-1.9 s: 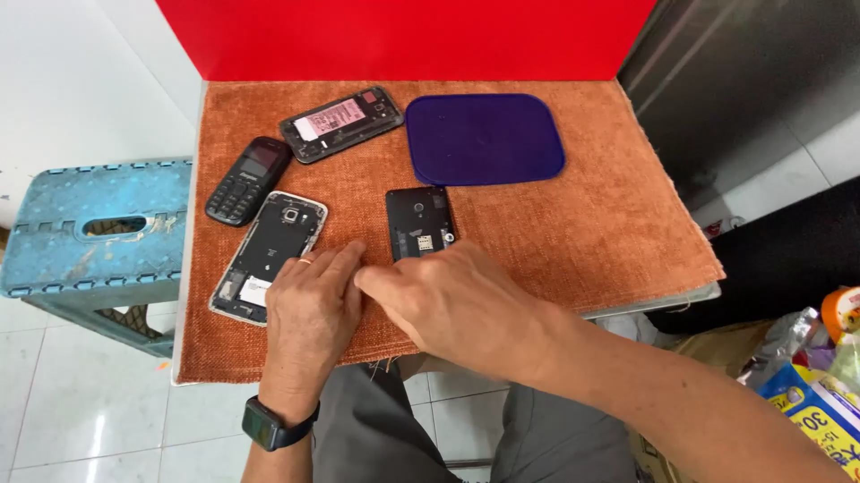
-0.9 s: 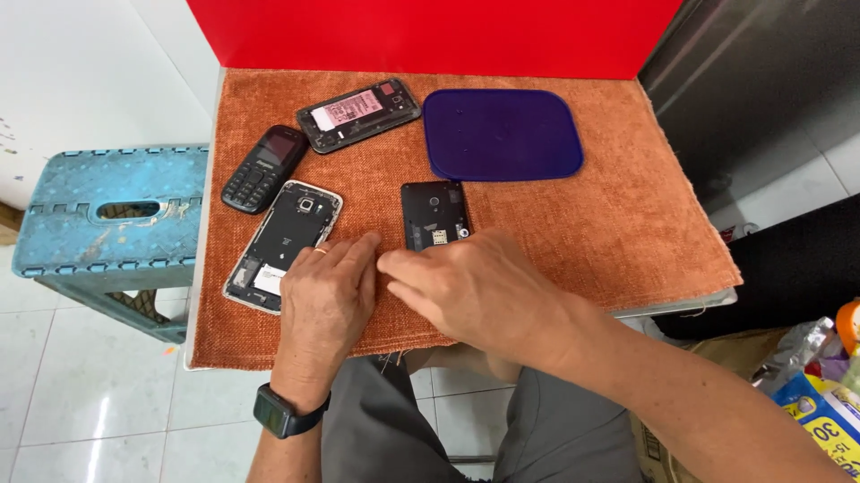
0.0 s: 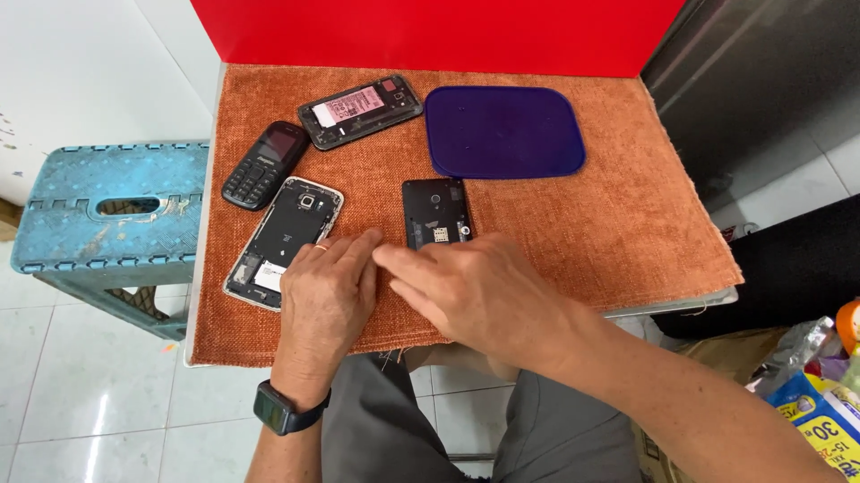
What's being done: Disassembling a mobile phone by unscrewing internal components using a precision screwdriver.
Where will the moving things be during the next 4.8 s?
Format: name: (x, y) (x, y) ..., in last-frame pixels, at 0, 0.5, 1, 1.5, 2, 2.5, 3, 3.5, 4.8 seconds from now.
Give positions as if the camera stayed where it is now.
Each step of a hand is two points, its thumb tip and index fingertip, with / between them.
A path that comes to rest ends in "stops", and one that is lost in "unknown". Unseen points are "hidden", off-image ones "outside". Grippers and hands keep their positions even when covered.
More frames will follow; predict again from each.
left hand: (370, 250)/(376, 231) (371, 250)/(376, 232) (388, 264)/(407, 244) (392, 265)/(408, 268) (392, 274)/(417, 271) (394, 275)/(410, 276) (402, 264)/(413, 248) (411, 267)/(414, 254) (399, 257)/(411, 247)
right hand: (395, 278)/(385, 255) (405, 280)/(379, 253) (423, 294)/(362, 270) (411, 276)/(395, 256) (444, 282)/(381, 246) (427, 273)/(401, 285) (432, 280)/(404, 286) (434, 272)/(435, 282) (424, 288)/(391, 282)

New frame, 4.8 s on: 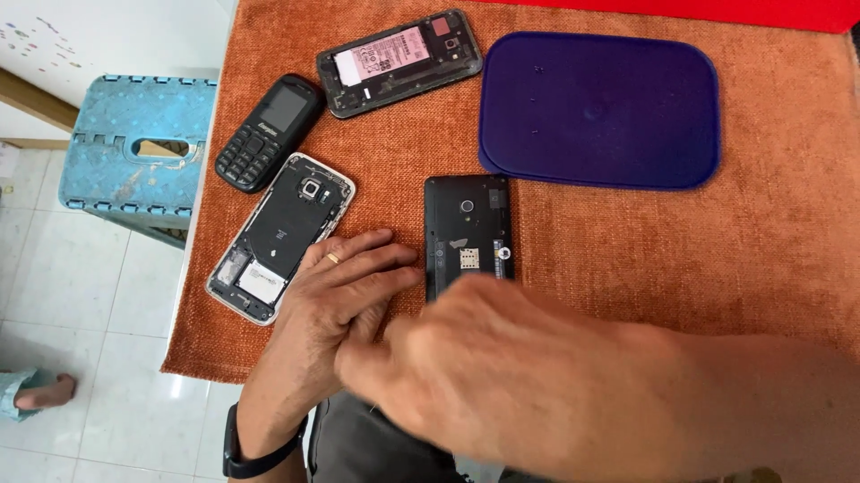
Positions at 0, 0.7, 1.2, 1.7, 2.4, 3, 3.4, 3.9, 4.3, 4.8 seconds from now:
right hand: (415, 360)/(375, 339) (430, 336)/(395, 319) (410, 398)/(383, 368) (423, 367)/(381, 332) (423, 372)/(401, 362) (440, 372)/(418, 373) (399, 446)/(393, 427) (395, 376)/(407, 352) (392, 385)/(410, 396) (390, 343)/(408, 327)

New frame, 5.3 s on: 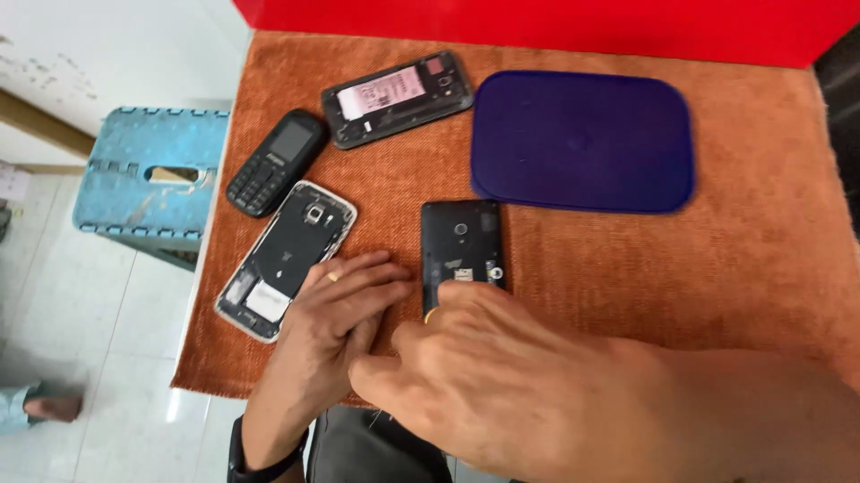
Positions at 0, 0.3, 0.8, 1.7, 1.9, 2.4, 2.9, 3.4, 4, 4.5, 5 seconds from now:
right hand: (419, 378)/(402, 385) (411, 376)/(382, 372) (420, 377)/(375, 348) (408, 395)/(411, 381) (380, 427)/(393, 410) (374, 384)/(399, 373) (417, 434)/(410, 426) (424, 347)/(411, 354) (415, 387)/(408, 391) (428, 411)/(400, 406) (465, 375)/(451, 384)

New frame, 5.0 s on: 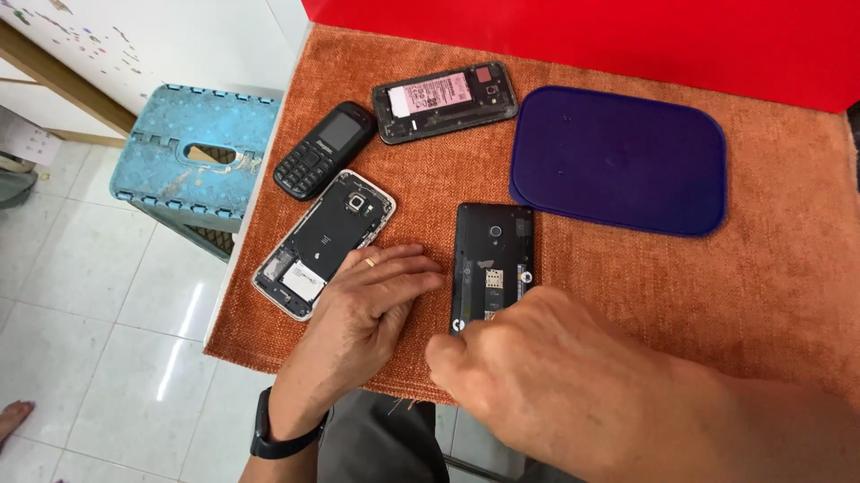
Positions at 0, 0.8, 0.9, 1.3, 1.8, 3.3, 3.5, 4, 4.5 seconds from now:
black smartphone with exposed SIM slots: (493, 278) (493, 278) (493, 278) (493, 278) (488, 272) (468, 235) stops
left hand: (416, 291)/(444, 280) (458, 368)/(475, 293) (495, 364)/(487, 292) (433, 364)/(457, 309) (555, 326)/(518, 310) (434, 342)/(429, 316) (420, 355)/(422, 331) stops
right hand: (491, 370)/(476, 378) (448, 420)/(431, 382) (438, 402)/(436, 381) (439, 394)/(455, 387) (421, 406)/(442, 382) (406, 292)/(452, 305) (438, 307)/(403, 317) (432, 307)/(408, 314) (445, 316)/(388, 315)

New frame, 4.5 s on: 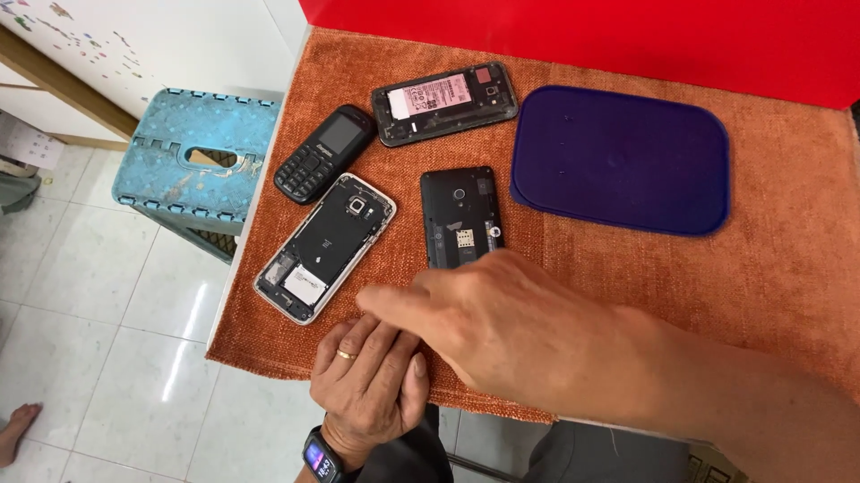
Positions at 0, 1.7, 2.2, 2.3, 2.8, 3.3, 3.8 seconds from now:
right hand: (440, 317)/(383, 317) (473, 301)/(443, 319) (470, 303)/(459, 335) (483, 302)/(461, 332) (466, 303)/(402, 317) (416, 321)/(399, 314) (418, 358)/(366, 337)

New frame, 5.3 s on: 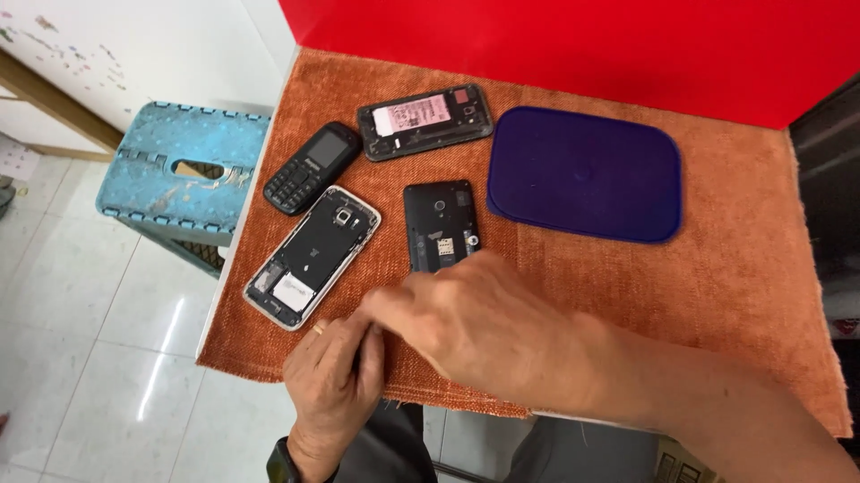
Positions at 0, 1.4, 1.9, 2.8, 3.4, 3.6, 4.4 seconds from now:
right hand: (417, 316)/(389, 328) (408, 334)/(343, 331) (392, 312)/(374, 314) (400, 324)/(361, 326) (390, 326)/(363, 318) (412, 333)/(358, 322) (483, 240)/(420, 207)

